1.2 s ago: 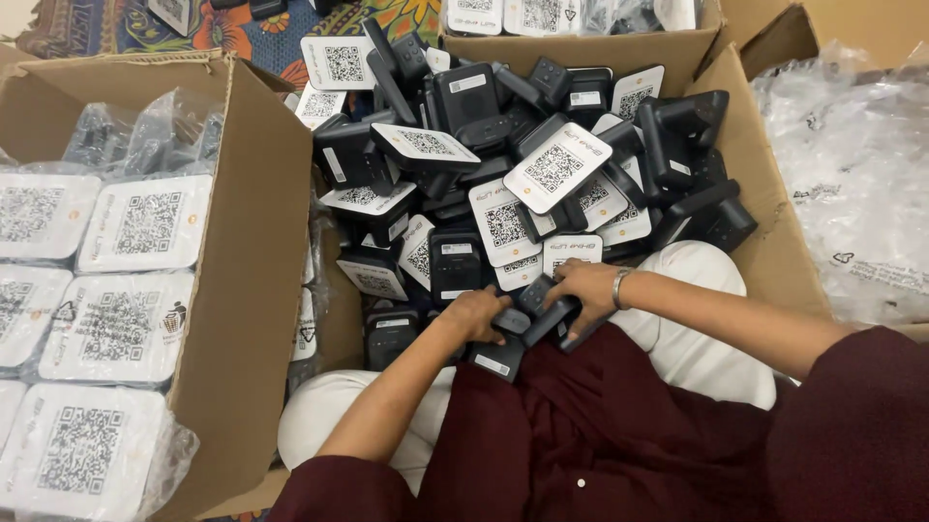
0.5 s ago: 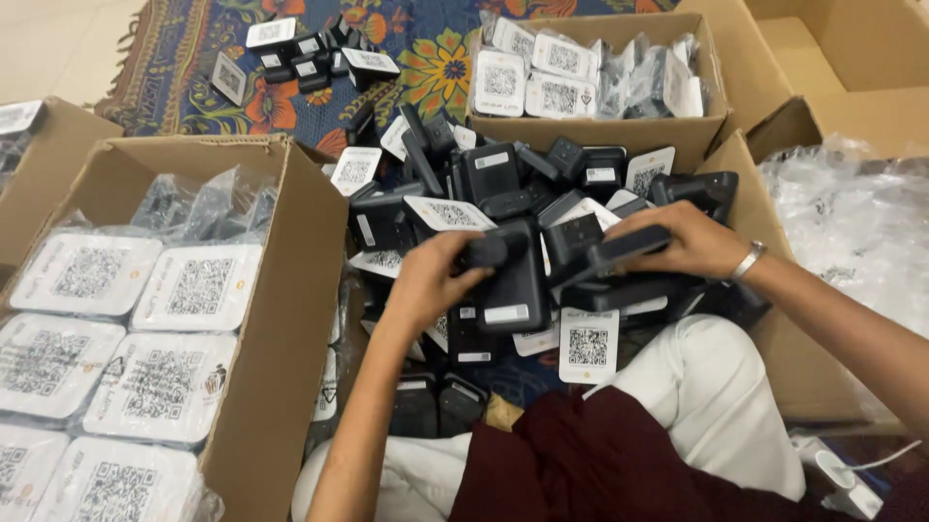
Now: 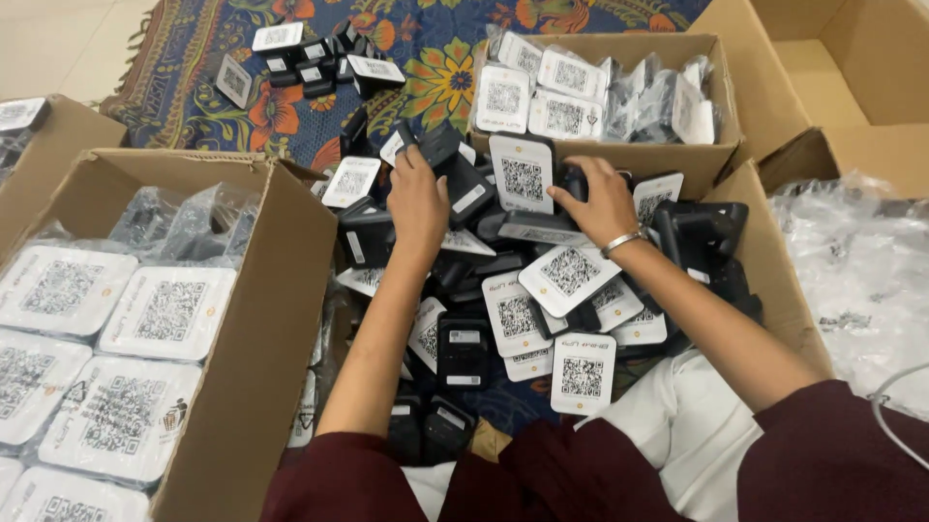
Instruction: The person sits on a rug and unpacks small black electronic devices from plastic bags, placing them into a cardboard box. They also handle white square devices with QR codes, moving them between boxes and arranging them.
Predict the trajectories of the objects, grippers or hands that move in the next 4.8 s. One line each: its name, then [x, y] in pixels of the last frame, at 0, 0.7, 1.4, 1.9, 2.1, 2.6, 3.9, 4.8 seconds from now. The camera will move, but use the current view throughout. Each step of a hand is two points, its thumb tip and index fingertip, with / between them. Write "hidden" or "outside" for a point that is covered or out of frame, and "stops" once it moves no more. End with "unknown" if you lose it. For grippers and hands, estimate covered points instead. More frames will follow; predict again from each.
black QR device with white label: [456, 177] [443, 195] stops
black device with white QR face: [528, 177] [535, 217] [535, 217] hidden hidden hidden hidden hidden
black QR device with white label: hidden [458, 438] [492, 418] [629, 263] [611, 232] [572, 252] [579, 299] hidden
black device with white QR face: hidden hidden [568, 412] [677, 215] [658, 227] [649, 242] hidden hidden
white square QR code device: hidden hidden hidden hidden hidden hidden [609, 215] [515, 351]
clear plastic bag: hidden hidden hidden hidden hidden hidden [614, 219] [506, 343]
left hand: [445, 181]/[421, 161] [450, 452]/[459, 402] [469, 421]/[471, 400] [592, 253]/[569, 219] [586, 209]/[570, 197] [592, 218]/[594, 208] [562, 198]/[569, 197] [456, 297]/[469, 288]
right hand: [552, 191]/[570, 162] [538, 425]/[518, 405] [581, 414]/[572, 378] [681, 219]/[706, 195] [667, 241]/[674, 211] [636, 255]/[648, 224] [655, 266]/[630, 247] [569, 343]/[539, 337]

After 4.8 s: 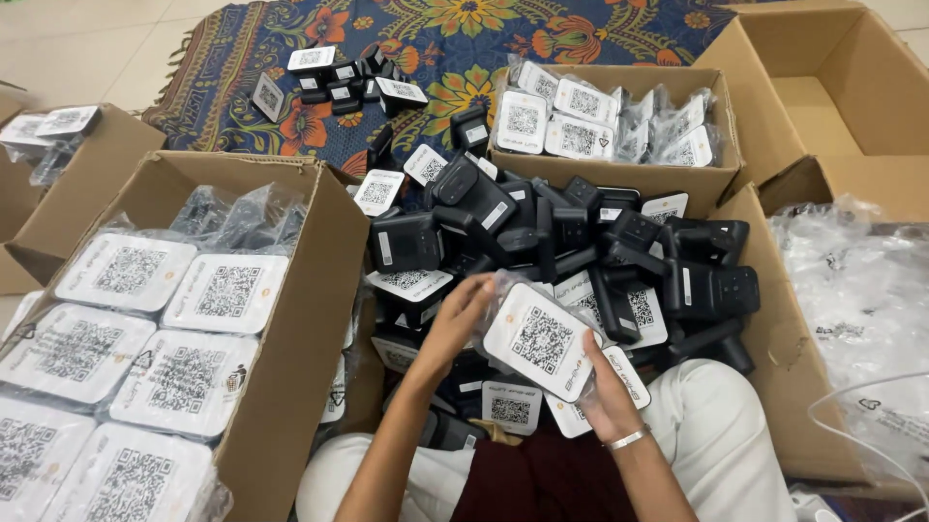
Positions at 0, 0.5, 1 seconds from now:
white square QR code device: [540, 341] [573, 342] [522, 328]
clear plastic bag: [531, 334] [526, 333] [589, 366]
left hand: [489, 287]/[499, 281] [506, 320]/[514, 319] [485, 297]/[497, 308]
right hand: [590, 335]/[560, 332] [628, 332]/[597, 324] [605, 343]/[581, 336]

